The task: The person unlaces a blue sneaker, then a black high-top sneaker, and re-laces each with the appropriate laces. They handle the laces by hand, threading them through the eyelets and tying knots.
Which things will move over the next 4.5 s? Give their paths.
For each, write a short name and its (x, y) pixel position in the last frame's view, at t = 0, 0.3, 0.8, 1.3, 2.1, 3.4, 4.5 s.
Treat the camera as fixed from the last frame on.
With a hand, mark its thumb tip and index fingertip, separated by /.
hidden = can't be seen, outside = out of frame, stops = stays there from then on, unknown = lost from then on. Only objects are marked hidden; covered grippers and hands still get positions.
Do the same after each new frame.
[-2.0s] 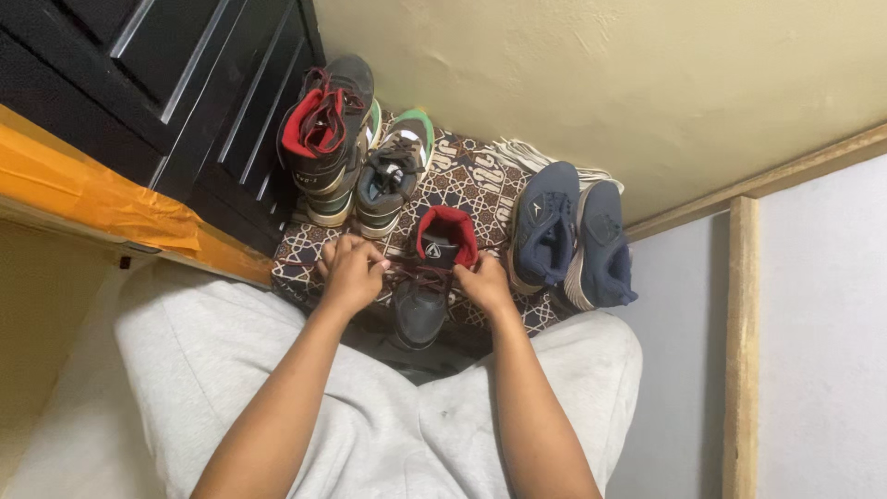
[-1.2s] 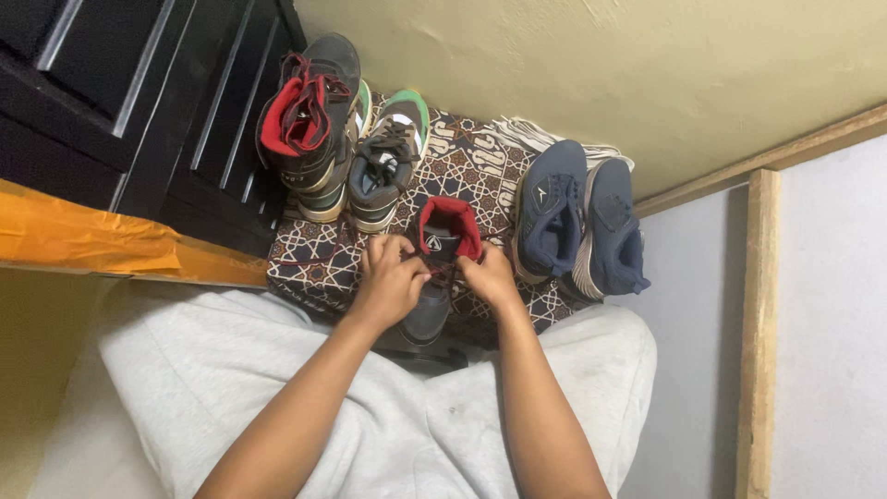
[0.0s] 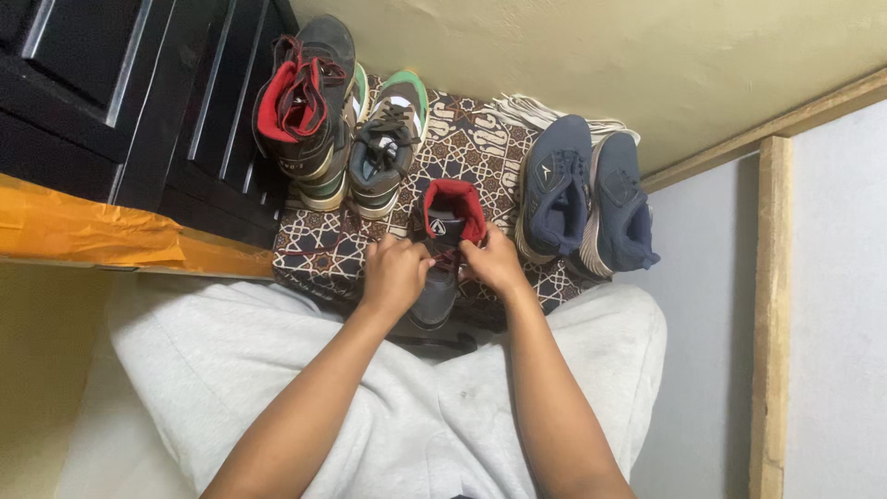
dark red and black shoelace: (441, 258) (430, 260) (407, 261) (438, 260) (413, 259) (429, 273) (424, 267)
left hand: (433, 261)/(425, 262) (418, 266)/(408, 267) (360, 256)/(348, 248) (428, 260)/(424, 257) (337, 248)/(336, 246) (417, 250)/(411, 238) (415, 253)/(412, 240)
right hand: (463, 243)/(468, 232) (462, 245)/(469, 231) (461, 244)/(468, 232) (463, 244)/(467, 230) (469, 245)/(469, 238) (451, 263)/(453, 263) (423, 264)/(431, 265)

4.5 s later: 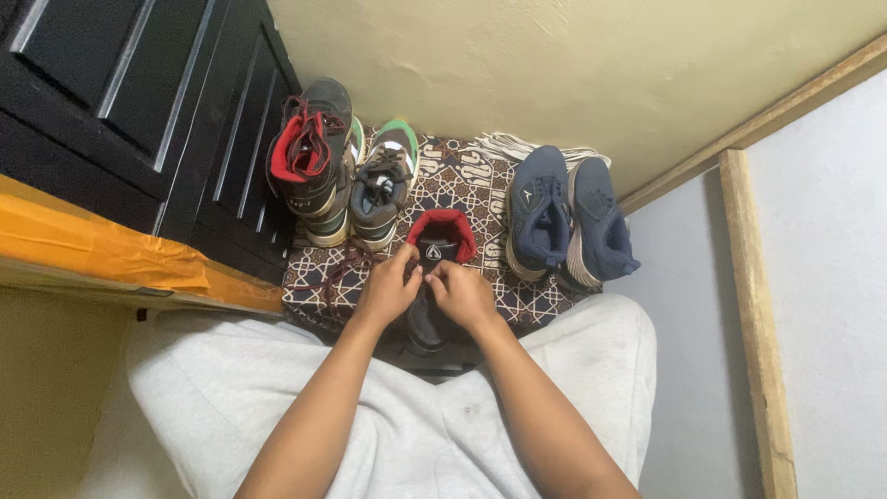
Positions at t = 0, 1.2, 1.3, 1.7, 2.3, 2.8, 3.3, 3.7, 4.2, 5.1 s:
dark red and black shoelace: (428, 280) (428, 279) (427, 277) (430, 272) (467, 278) (438, 275) (434, 274) (442, 273) (458, 280) (444, 277)
left hand: (419, 268)/(415, 256) (418, 266)/(414, 254) (418, 266)/(414, 256) (423, 262)/(418, 251) (424, 259)/(419, 250) (424, 261)/(420, 252) (425, 262)/(420, 254) (421, 263)/(416, 254) (421, 263)/(414, 252) (429, 285)/(431, 269)
right hand: (427, 276)/(435, 278) (435, 279)/(437, 269) (434, 276)/(436, 263) (435, 268)/(436, 269) (520, 271)/(517, 273) (454, 264)/(459, 246) (440, 269)/(445, 269) (462, 275)/(467, 278) (499, 285)/(501, 291) (462, 265)/(471, 252)

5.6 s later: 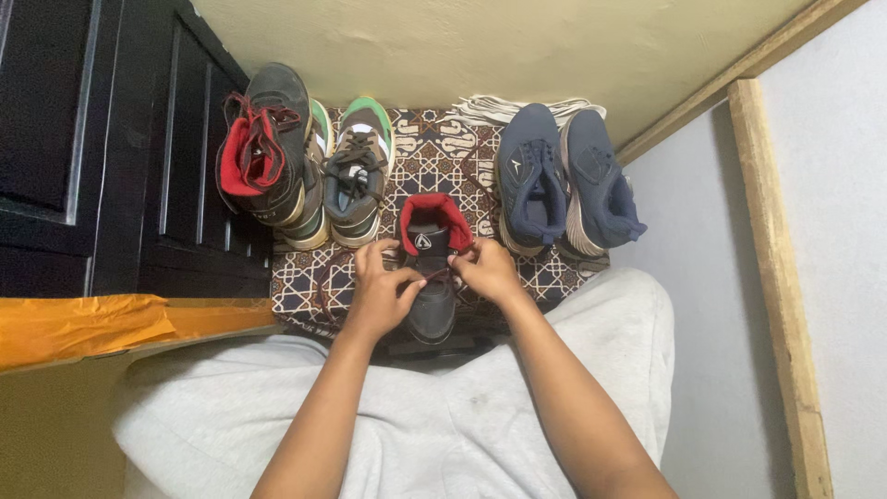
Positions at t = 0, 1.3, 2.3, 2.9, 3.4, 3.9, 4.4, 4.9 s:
dark red and black shoelace: (435, 276) (424, 273) (435, 276) (396, 263) (436, 277) (407, 270) (407, 273) (419, 276)
left hand: (421, 288)/(418, 281) (399, 268)/(397, 264) (430, 275)/(425, 272) (338, 243)/(330, 231) (433, 276)/(427, 269) (366, 248)/(363, 248) (362, 246)/(338, 221) (412, 277)/(402, 248)
right hand: (451, 260)/(454, 253) (450, 262)/(453, 253) (449, 264)/(453, 256) (447, 264)/(453, 256) (448, 263)/(453, 253) (448, 264)/(454, 255) (443, 265)/(461, 272) (424, 285)/(427, 270)

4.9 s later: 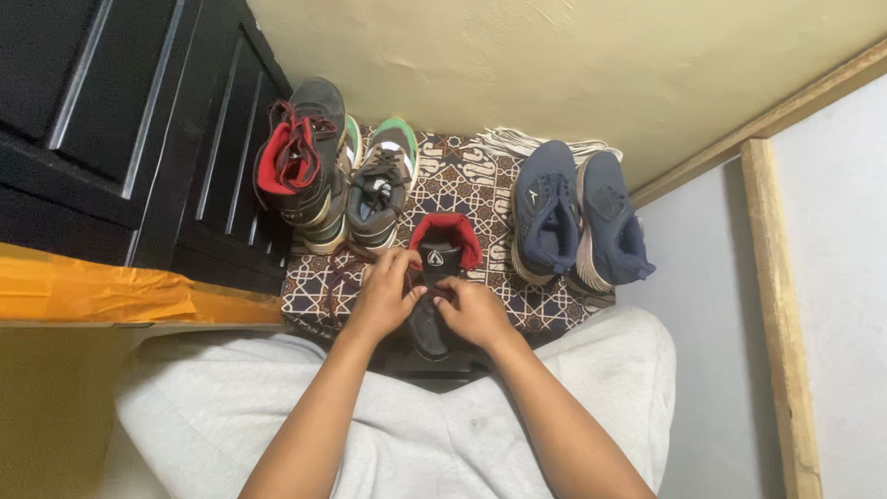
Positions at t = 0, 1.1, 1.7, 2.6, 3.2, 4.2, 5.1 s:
dark red and black shoelace: (431, 291) (439, 293) (430, 293) (460, 292) (435, 291) (459, 273) (435, 289)
right hand: (435, 301)/(439, 286) (453, 294)/(460, 286) (432, 300)/(435, 293) (493, 294)/(498, 292) (440, 295)/(440, 279) (507, 253)/(507, 250) (441, 283)/(447, 282)

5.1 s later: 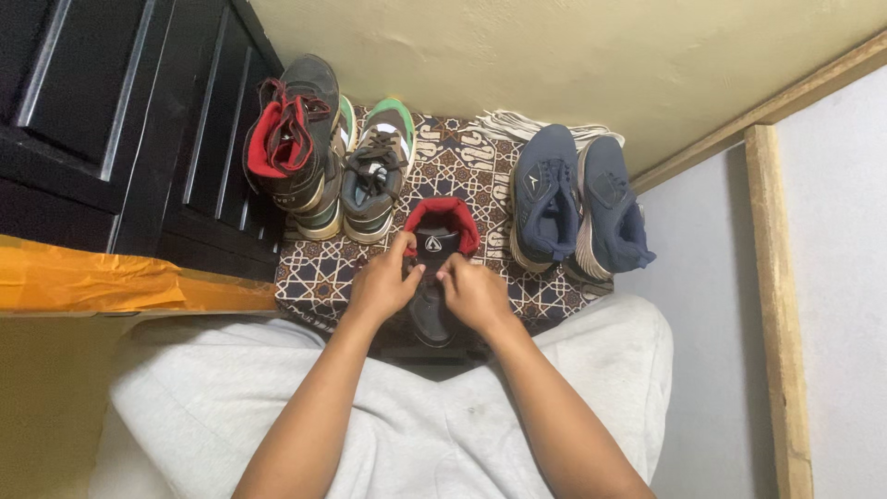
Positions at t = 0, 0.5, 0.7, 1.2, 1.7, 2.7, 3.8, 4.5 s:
dark red and black shoelace: (435, 279) (468, 252) (463, 255) (432, 277) (451, 264) (441, 280) (433, 268) (429, 270)
left hand: (423, 267)/(412, 242) (422, 267)/(411, 242) (423, 266)/(412, 241) (425, 267)/(412, 242) (416, 265)/(401, 240) (411, 269)/(405, 251) (424, 264)/(423, 267) (420, 265)/(418, 264)
right hand: (441, 273)/(447, 272) (522, 229)/(526, 233) (516, 233)/(520, 228) (433, 279)/(431, 270) (478, 244)/(481, 244) (480, 243)/(542, 202) (456, 251)/(468, 253) (432, 273)/(439, 274)

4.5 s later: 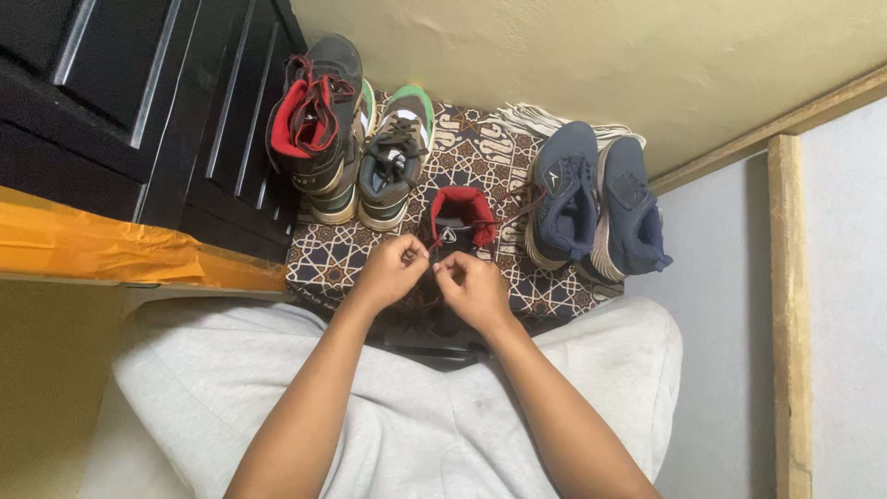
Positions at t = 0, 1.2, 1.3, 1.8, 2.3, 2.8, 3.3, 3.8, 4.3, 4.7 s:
dark red and black shoelace: (434, 263) (435, 286) (435, 288) (431, 305) (427, 304) (418, 278) (430, 270) (423, 259) (399, 253) (424, 259)
left hand: (425, 258)/(422, 257) (418, 305)/(411, 294) (417, 308)/(410, 299) (408, 358)/(409, 347) (425, 309)/(399, 332) (412, 255)/(403, 266) (419, 274)/(418, 270) (425, 266)/(415, 267) (355, 246)/(352, 249) (403, 244)/(398, 240)
right hand: (437, 267)/(443, 269) (464, 302)/(452, 284) (463, 310)/(451, 288) (455, 324)/(448, 309) (434, 332)/(437, 313) (420, 335)/(417, 290) (454, 279)/(461, 279) (463, 261)/(479, 255) stops

